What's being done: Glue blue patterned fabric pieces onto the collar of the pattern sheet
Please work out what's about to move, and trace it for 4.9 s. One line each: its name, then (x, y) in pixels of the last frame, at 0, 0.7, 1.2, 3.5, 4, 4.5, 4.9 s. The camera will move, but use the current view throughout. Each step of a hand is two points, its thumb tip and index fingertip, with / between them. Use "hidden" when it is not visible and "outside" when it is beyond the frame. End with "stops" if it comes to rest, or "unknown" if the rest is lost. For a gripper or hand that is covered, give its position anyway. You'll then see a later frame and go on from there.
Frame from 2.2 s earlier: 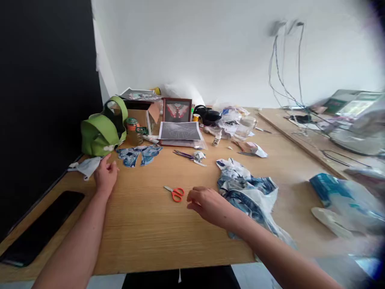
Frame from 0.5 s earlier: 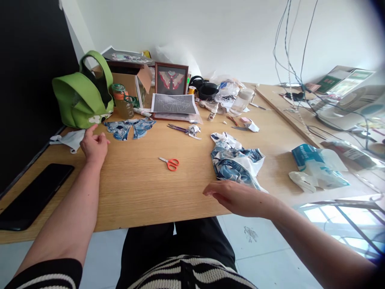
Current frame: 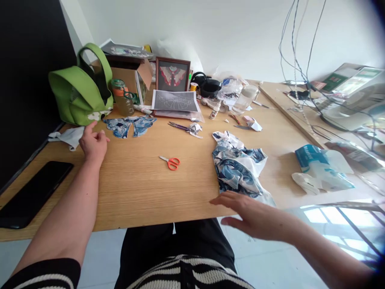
small blue and white fabric scrap: (195, 128) (195, 128) (194, 128) (257, 140) stops
right hand: (223, 220)/(213, 208) (185, 150)/(181, 153) (191, 135)/(188, 126) (245, 109)/(242, 116) (195, 125)/(197, 122) (219, 120)/(219, 121) (238, 127)/(237, 130)

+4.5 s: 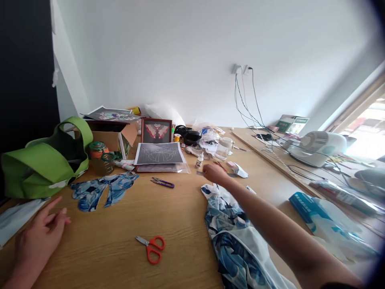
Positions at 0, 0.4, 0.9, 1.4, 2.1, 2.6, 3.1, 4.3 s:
purple thread snips: (163, 183) (163, 183) (163, 183) (163, 183) (173, 187) (205, 181) (208, 183) (208, 183)
right hand: (205, 173)/(206, 173) (226, 179)/(226, 182) (173, 168)/(173, 170) (178, 174)/(178, 177) (179, 188)/(177, 187) (211, 181)/(210, 180) (151, 256)/(157, 244) (179, 154)/(182, 152)

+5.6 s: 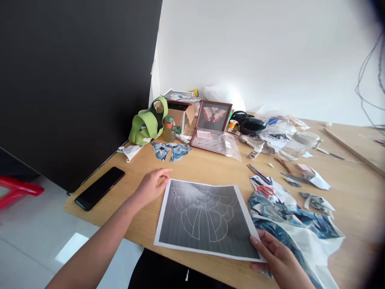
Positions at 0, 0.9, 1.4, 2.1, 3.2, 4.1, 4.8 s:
gray collar pattern sheet: (206, 218) (197, 227) (208, 210) stops
left hand: (169, 178)/(173, 171) (169, 213)/(174, 207) (164, 208)/(176, 195) (164, 205)/(176, 198) (162, 206)/(175, 201) (160, 207)/(174, 202) (161, 205)/(174, 198)
right hand: (248, 235)/(245, 238) (187, 201)/(174, 203) (191, 197)/(179, 199) stops

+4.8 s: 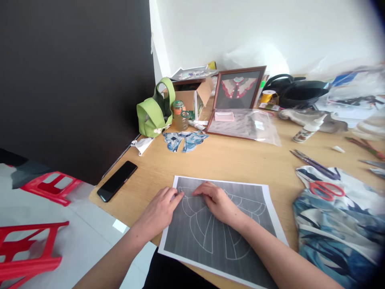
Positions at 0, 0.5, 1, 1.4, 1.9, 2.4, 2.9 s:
gray collar pattern sheet: (221, 226) (221, 226) (221, 226) (221, 226) (221, 226) (221, 226) (222, 215)
left hand: (170, 202)/(185, 194) (182, 240)/(184, 217) (179, 220)/(183, 204) (173, 208)/(178, 197) (172, 208)/(176, 209) (174, 207)/(177, 209) (180, 206)/(179, 209)
right hand: (206, 193)/(193, 197) (220, 171)/(213, 167) (253, 167)/(246, 163) (266, 200)/(262, 193) (253, 205)/(249, 196) (247, 206)/(244, 203) (241, 219)/(239, 222)

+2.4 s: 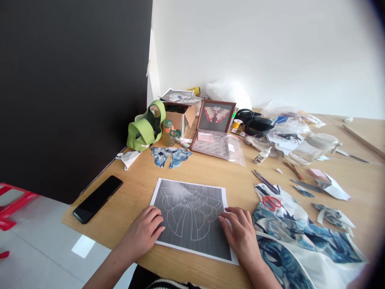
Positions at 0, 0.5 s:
right hand: (221, 219)/(219, 216) (217, 231)/(215, 234)

